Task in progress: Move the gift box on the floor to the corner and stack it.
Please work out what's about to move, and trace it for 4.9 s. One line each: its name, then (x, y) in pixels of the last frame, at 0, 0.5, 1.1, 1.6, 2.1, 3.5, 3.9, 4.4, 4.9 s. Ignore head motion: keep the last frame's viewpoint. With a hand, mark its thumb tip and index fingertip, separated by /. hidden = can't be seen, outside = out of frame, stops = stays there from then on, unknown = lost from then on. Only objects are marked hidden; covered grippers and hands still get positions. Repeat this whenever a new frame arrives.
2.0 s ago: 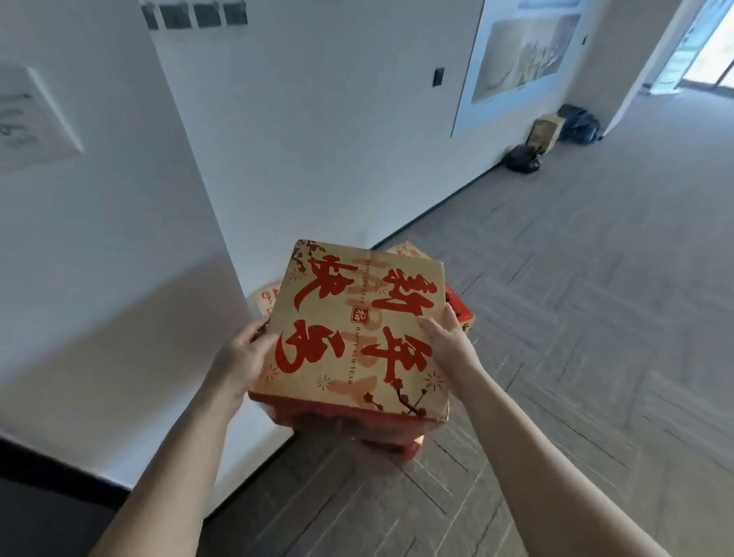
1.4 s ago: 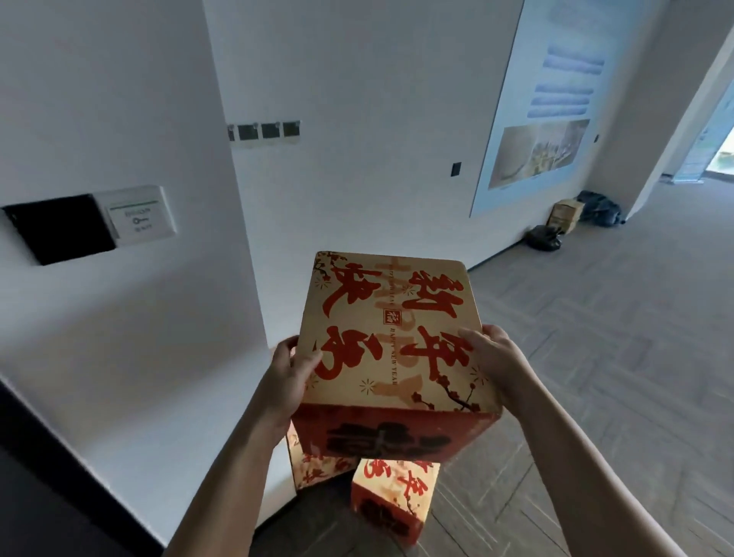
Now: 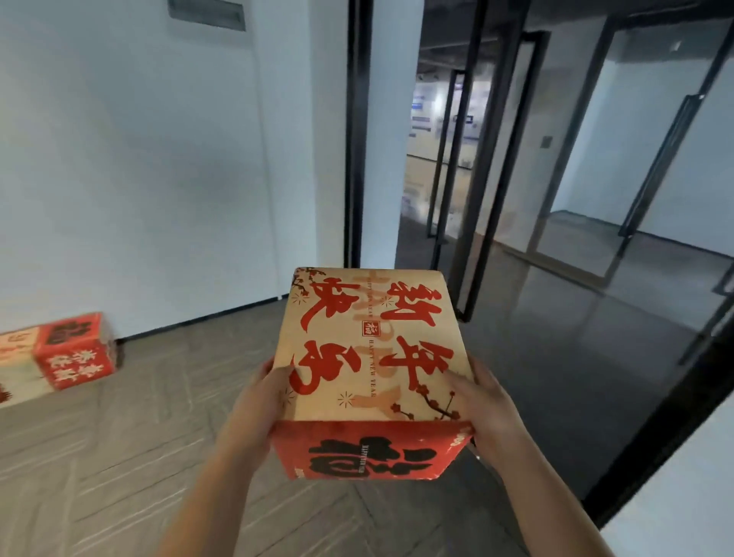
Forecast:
tan and red gift box: (372, 368) (154, 330) (1, 301) outside outside outside outside outside outside
left hand: (295, 368)/(299, 366) (70, 362)/(89, 357) outside outside outside outside outside outside outside
right hand: (442, 368)/(445, 356) (231, 320)/(228, 309) (76, 285)/(76, 281) outside outside outside outside outside outside

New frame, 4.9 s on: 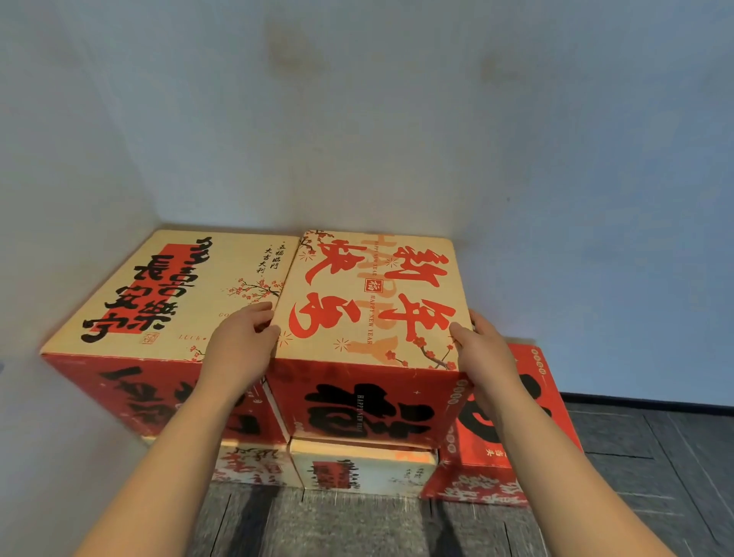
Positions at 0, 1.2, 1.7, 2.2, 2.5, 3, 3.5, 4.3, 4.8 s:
tan and red gift box: (372, 327) (368, 345) (371, 343) (371, 344) (373, 345) (383, 304) hidden hidden hidden
left hand: (273, 326)/(283, 312) (310, 336)/(306, 310) (357, 370)/(331, 314) (351, 380)/(331, 315) (355, 381)/(334, 317) (383, 299)/(368, 294) unknown
right hand: (457, 325)/(446, 316) (454, 332)/(442, 322) (457, 329)/(444, 330) (459, 336)/(446, 324) (457, 335)/(444, 327) (475, 289)/(499, 274) unknown

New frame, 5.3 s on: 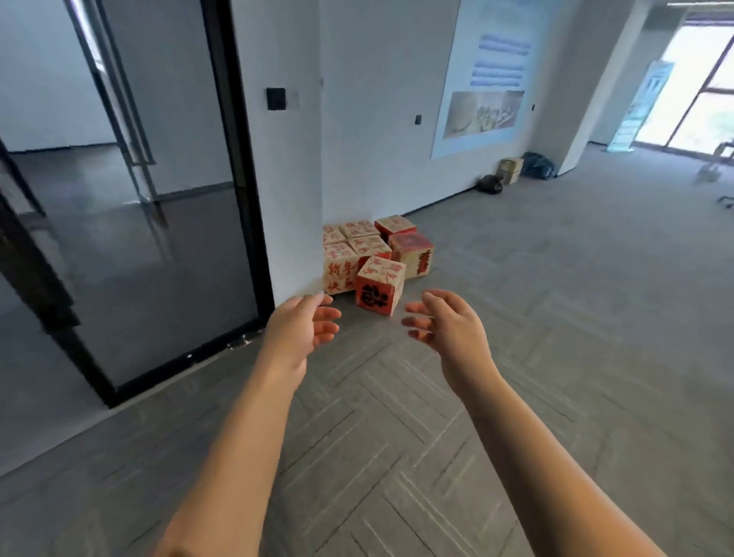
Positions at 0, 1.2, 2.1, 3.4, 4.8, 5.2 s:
tan and red gift box: (380, 285) (380, 285) (380, 285) (391, 255) (370, 153) (348, 167)
left hand: (318, 295)/(331, 304) (382, 165)/(388, 172) (388, 170)/(392, 176) (376, 235)/(379, 239) (367, 131)/(362, 135) (360, 141)/(353, 147)
right hand: (426, 296)/(419, 294) (429, 168)/(425, 170) (420, 175)/(417, 177) (408, 241)/(410, 246) (399, 132)/(396, 130) (378, 138)/(373, 138)

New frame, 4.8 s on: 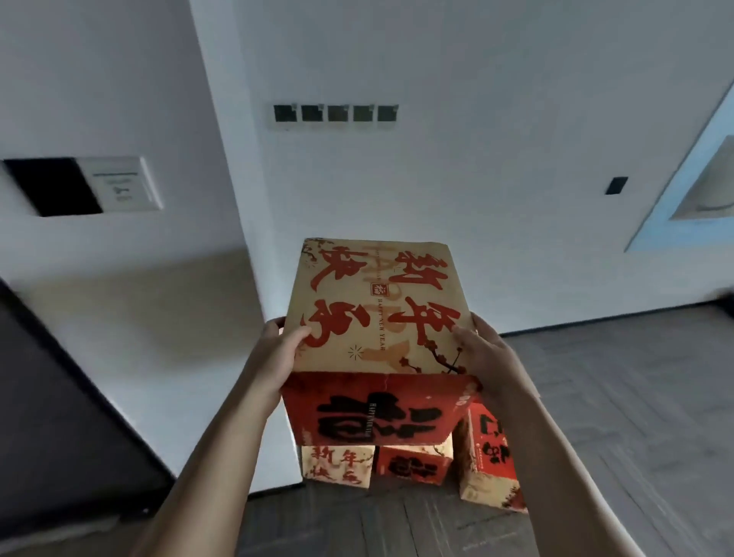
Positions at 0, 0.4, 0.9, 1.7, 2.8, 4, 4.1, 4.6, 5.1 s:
tan and red gift box: (377, 333) (219, 423) hidden hidden hidden hidden hidden hidden hidden
left hand: (313, 324)/(306, 322) (84, 489)/(97, 474) unknown
right hand: (455, 329)/(450, 319) (312, 385)/(301, 374) unknown

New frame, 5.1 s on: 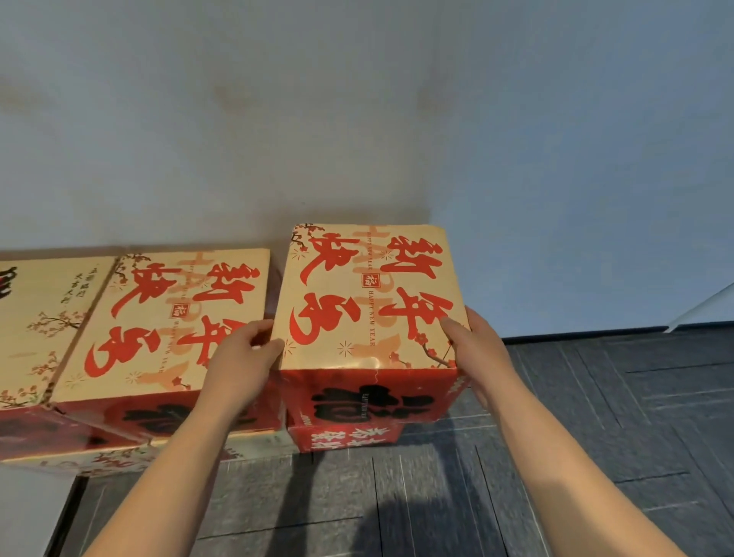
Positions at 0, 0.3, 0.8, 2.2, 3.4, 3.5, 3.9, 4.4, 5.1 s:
tan and red gift box: (370, 316) (351, 326) (344, 327) (345, 331) stops
left hand: (275, 333)/(271, 318) (273, 339)/(271, 331) (267, 346)/(259, 328) (328, 374)/(298, 322) (318, 344)/(300, 322) (316, 334)/(303, 319) outside unknown
right hand: (442, 313)/(435, 309) (415, 322)/(409, 322) (408, 324)/(401, 327) (413, 322)/(405, 322) (413, 328)/(423, 314) (415, 326)/(439, 305) (580, 53)/(576, 70) unknown

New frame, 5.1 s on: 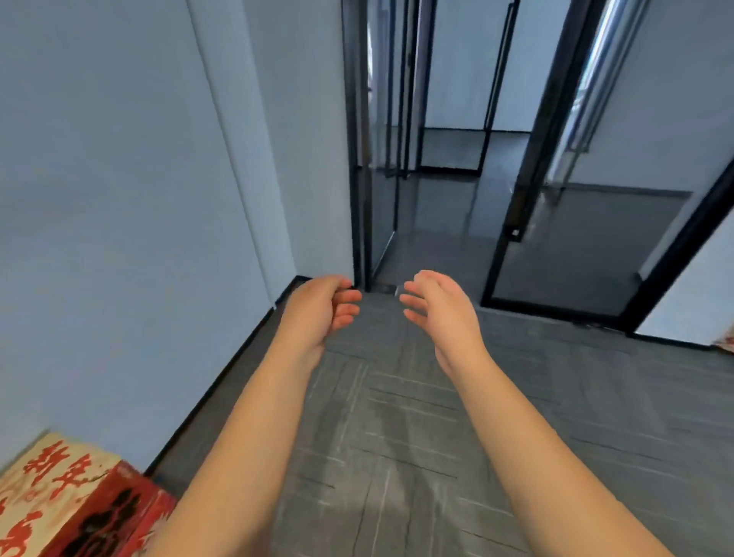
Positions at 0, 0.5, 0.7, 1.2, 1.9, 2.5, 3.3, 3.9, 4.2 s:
left hand: (341, 282)/(349, 286) outside outside outside outside outside outside outside outside
right hand: (417, 278)/(416, 275) outside outside outside outside outside outside outside outside

